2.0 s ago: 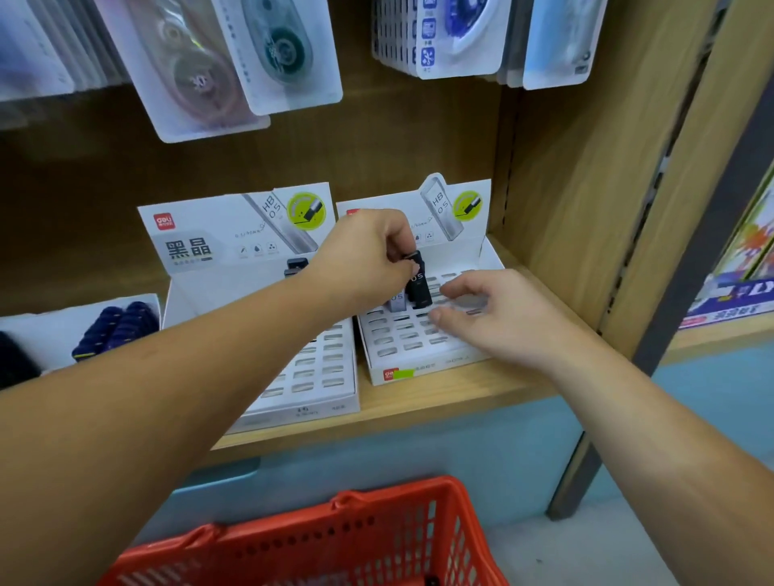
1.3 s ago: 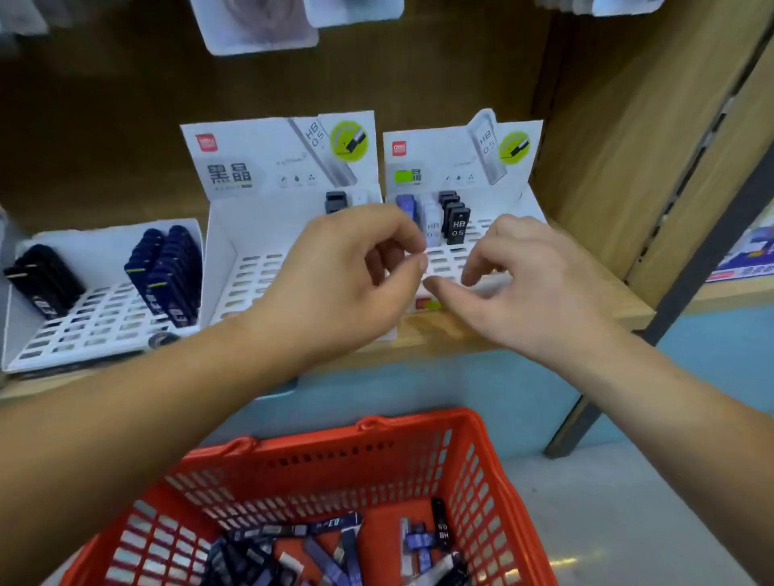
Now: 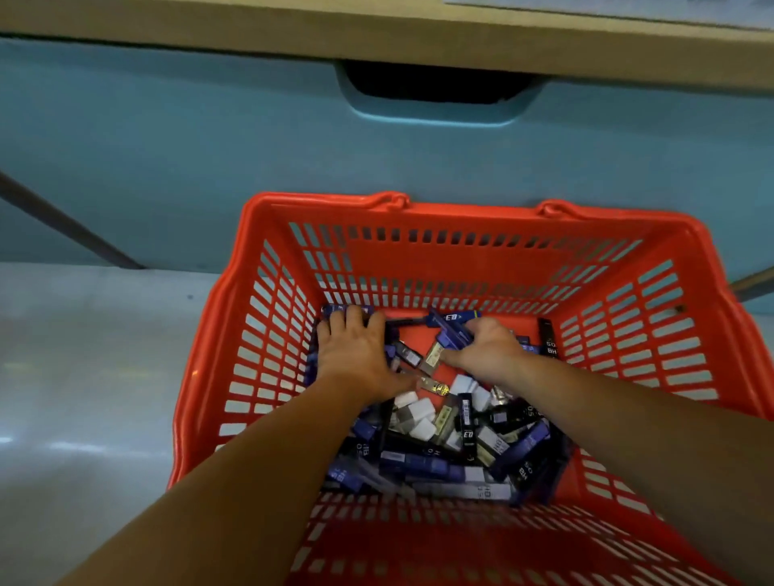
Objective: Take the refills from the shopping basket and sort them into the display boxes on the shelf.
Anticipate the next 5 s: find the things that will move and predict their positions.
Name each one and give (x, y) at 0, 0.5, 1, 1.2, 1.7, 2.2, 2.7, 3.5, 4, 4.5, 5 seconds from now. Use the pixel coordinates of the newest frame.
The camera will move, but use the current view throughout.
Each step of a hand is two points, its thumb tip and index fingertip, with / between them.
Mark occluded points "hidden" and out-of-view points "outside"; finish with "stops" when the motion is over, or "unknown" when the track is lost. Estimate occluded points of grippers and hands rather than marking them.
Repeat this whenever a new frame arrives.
bunch of dark blue and black refill cases: hidden hidden hidden hidden hidden hidden (439, 358) (440, 340) (442, 314) (450, 289) (412, 73)
bunch of purple refill cases: hidden hidden hidden hidden hidden (468, 331) (474, 323) (470, 336) (478, 314) (497, 273) outside
clear refill case with white cap: hidden hidden hidden hidden hidden hidden (472, 362) (470, 351) (490, 344) (510, 301) outside
left hand: (423, 377)/(379, 316) (436, 385)/(416, 330) (437, 383)/(404, 313) (425, 373)/(378, 311) (426, 396)/(398, 325) (439, 393)/(437, 336) (439, 388)/(441, 346) (439, 358)/(445, 334) (442, 334)/(439, 324) (470, 333)/(471, 322) (532, 157)/(459, 148)
right hand: (440, 354)/(454, 346) (436, 354)/(448, 351) (466, 346)/(465, 332) (459, 338)/(459, 326) (454, 360)/(464, 326) (463, 356)/(466, 327) (487, 349)/(474, 331) (444, 354)/(447, 346) (473, 361)/(482, 346) (472, 290)/(490, 324) outside

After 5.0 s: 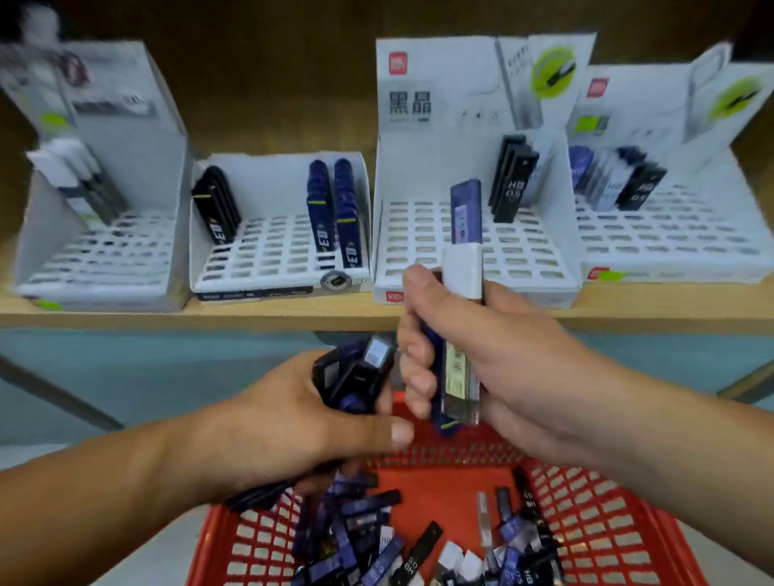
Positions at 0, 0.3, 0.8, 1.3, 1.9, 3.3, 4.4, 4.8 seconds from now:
bunch of dark blue and black refill cases: (351, 381) (211, 129) (126, 139) (69, 148) outside outside (163, 143) (132, 123)
bunch of purple refill cases: (462, 278) (394, 17) (213, 25) (263, 123) (122, 66) (54, 85) (277, 60) (313, 27)
clear refill case with white cap: (461, 332) (358, 114) (201, 120) (189, 101) (97, 128) (53, 191) (65, 196) (65, 196)
blue 0.3 refill case: (440, 381) (396, 332) (333, 261) (280, 201) (176, 184) (121, 201) (243, 122) (236, 130)
left hand: (417, 437)/(385, 411) (320, 173)/(264, 179) (197, 163)/(173, 165) (149, 148)/(162, 168) (7, 159)/(24, 184) (14, 192)/(2, 193) (238, 170)/(230, 176) (206, 139)/(199, 156)
right hand: (404, 274)/(416, 350) outside/(309, 81) outside/(194, 135) (232, 52)/(235, 87) (70, 78)/(90, 88) outside/(29, 118) (215, 30)/(215, 29) (279, 44)/(264, 53)

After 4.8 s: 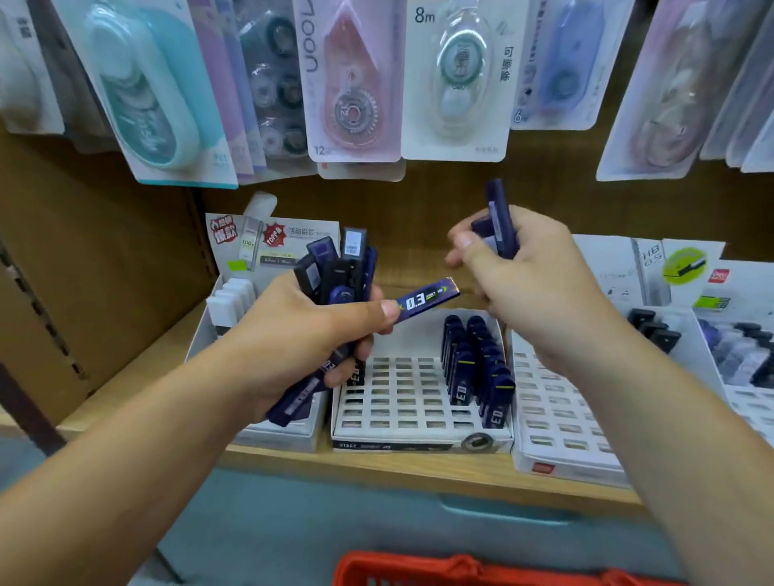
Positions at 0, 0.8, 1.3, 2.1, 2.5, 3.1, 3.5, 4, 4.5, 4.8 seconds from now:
bunch of dark blue and black refill cases: (336, 290) (371, 279) (443, 317) (447, 324) (451, 335) (464, 341) (442, 330) (385, 290) (377, 284) (370, 278)
bunch of purple refill cases: (499, 227) (553, 272) (543, 294) (549, 335) (548, 331) (549, 336) (544, 319) (514, 319) (495, 318) (508, 313)
blue 0.3 refill case: (421, 300) (463, 298) (466, 386) (470, 391) stops
blue 0.3 refill case: hidden hidden hidden hidden hidden hidden hidden hidden (423, 319) (445, 307)
left hand: (396, 307)/(382, 318) (427, 295)/(418, 292) (476, 347)/(471, 327) (484, 361)/(482, 339) (479, 372)/(476, 354) (488, 372)/(484, 356) (480, 365)/(475, 355) (438, 275)/(424, 288) (415, 237)/(419, 275) (417, 252)/(412, 279)
right hand: (463, 234)/(452, 241) (502, 299)/(508, 298) (496, 297)/(498, 315) (526, 295)/(499, 289) (516, 298)/(493, 285) (503, 303)/(489, 293) (492, 327)/(497, 328) (457, 348)/(477, 349) (436, 347)/(445, 356) (455, 344)/(468, 328)

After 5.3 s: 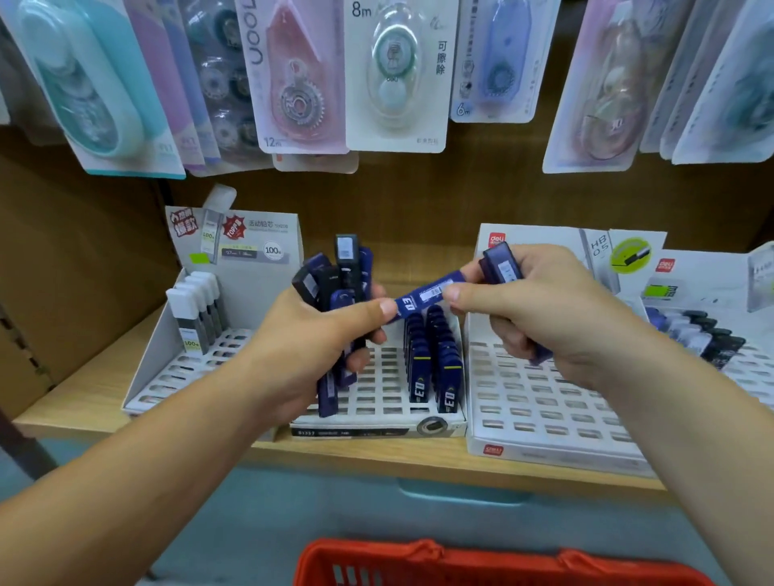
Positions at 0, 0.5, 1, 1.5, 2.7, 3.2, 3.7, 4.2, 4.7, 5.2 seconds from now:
bunch of dark blue and black refill cases: (336, 296) (368, 305) (407, 312) (392, 303) (321, 287) (293, 258) (298, 256) (308, 248) (308, 274) (318, 313)
bunch of purple refill cases: (507, 275) (516, 332) (505, 332) (476, 286) (501, 279) (454, 281) (487, 274) (490, 275) (463, 252) (419, 274)
blue 0.3 refill case: (426, 296) (413, 379) (424, 388) stops
blue 0.3 refill case: hidden hidden hidden hidden (411, 273) (381, 292) (390, 281) (394, 276) (386, 295) (383, 322)
left hand: (390, 305)/(386, 302) (396, 342)/(398, 335) (438, 354)/(431, 340) (442, 350)/(432, 340) (376, 308)/(386, 304) (353, 272)/(353, 273) (352, 275)/(351, 264) (361, 268)/(352, 258) (352, 291)/(342, 290) (366, 347)/(355, 351)
right hand: (449, 290)/(461, 287) (471, 296)/(461, 318) (460, 289)/(456, 312) (417, 298)/(434, 308) (466, 236)/(455, 254) (410, 293)/(415, 302) (428, 292)/(435, 278) (430, 279)/(441, 272) (413, 272)/(422, 258) (393, 294)/(393, 288)

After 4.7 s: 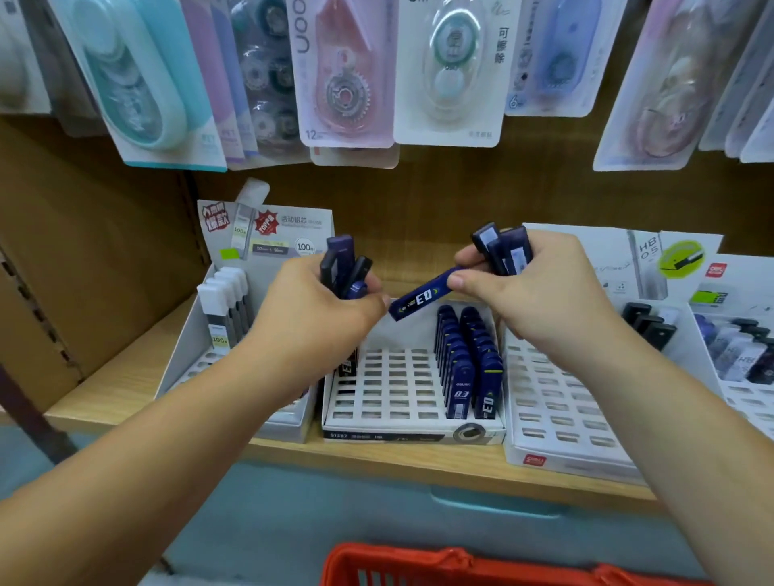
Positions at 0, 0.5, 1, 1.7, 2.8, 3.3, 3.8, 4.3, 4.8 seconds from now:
bunch of dark blue and black refill cases: (343, 272) (353, 312) (338, 309) (333, 281) (341, 264) (354, 280) (384, 261) (417, 281) (347, 229)
bunch of purple refill cases: (507, 251) (456, 274) (457, 280) (451, 281) (505, 269) (522, 269) (525, 254) (536, 270) (522, 287)
blue 0.3 refill case: (424, 295) (417, 323) (425, 328) stops
blue 0.3 refill case: hidden hidden hidden (377, 321) (428, 271) (441, 281) (461, 288) (460, 282) (398, 284)
left hand: (389, 290)/(378, 289) (403, 349)/(390, 353) (406, 298)/(390, 309) (384, 239)/(383, 256) (390, 246)/(395, 271) (413, 299)/(410, 300) (410, 287)/(415, 280) (422, 301)/(434, 303) (386, 252)/(399, 240)
right hand: (453, 272)/(463, 257) (428, 294)/(428, 287) (433, 301)/(433, 298) (416, 299)/(433, 298) (452, 272)/(455, 272) (467, 251)/(464, 244) (477, 262)/(481, 252) (486, 266)/(493, 258) (479, 259)/(475, 286)

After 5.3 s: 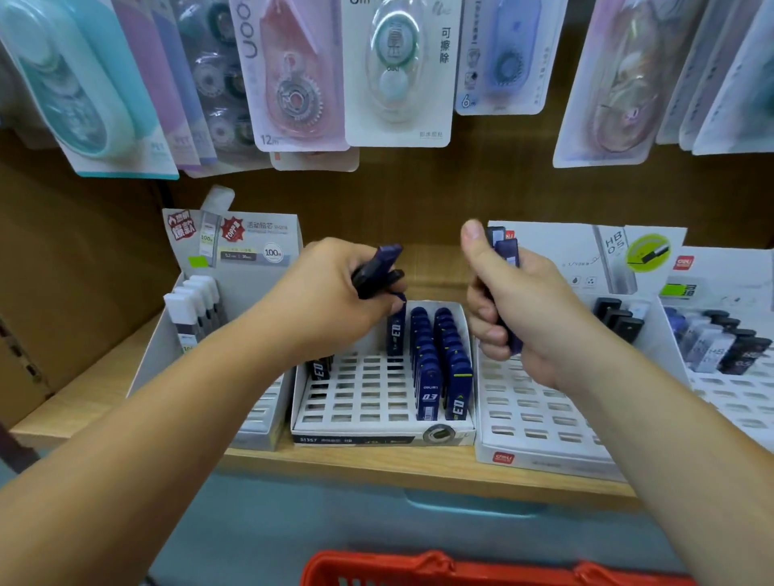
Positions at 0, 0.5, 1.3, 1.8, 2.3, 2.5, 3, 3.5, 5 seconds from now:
bunch of dark blue and black refill cases: (376, 273) (366, 276) (390, 295) (385, 291) (325, 348) (325, 351) (319, 367) (503, 368) hidden
bunch of purple refill cases: (505, 284) (517, 303) (488, 276) (458, 269) (494, 296) (490, 295) (497, 282) (718, 278) outside
black HB 0.5 refill case: hidden hidden hidden hidden (413, 277) (412, 276) (433, 272) (673, 286) outside
black HB 0.5 refill case: hidden hidden hidden hidden (359, 302) (364, 293) (387, 276) (598, 274) outside
left hand: (405, 300)/(409, 290) (395, 306)/(399, 298) (399, 324)/(405, 319) (437, 351)/(430, 331) (378, 257)/(391, 304) (376, 248)/(396, 285) (386, 252)/(394, 272) (582, 239)/(593, 267) (770, 353)/outside
right hand: (466, 223)/(481, 284) (497, 239)/(503, 286) (433, 273)/(430, 280) (392, 290)/(396, 276) (440, 245)/(442, 274) (443, 241)/(439, 274) (453, 219)/(443, 249) (662, 217)/(645, 237) outside

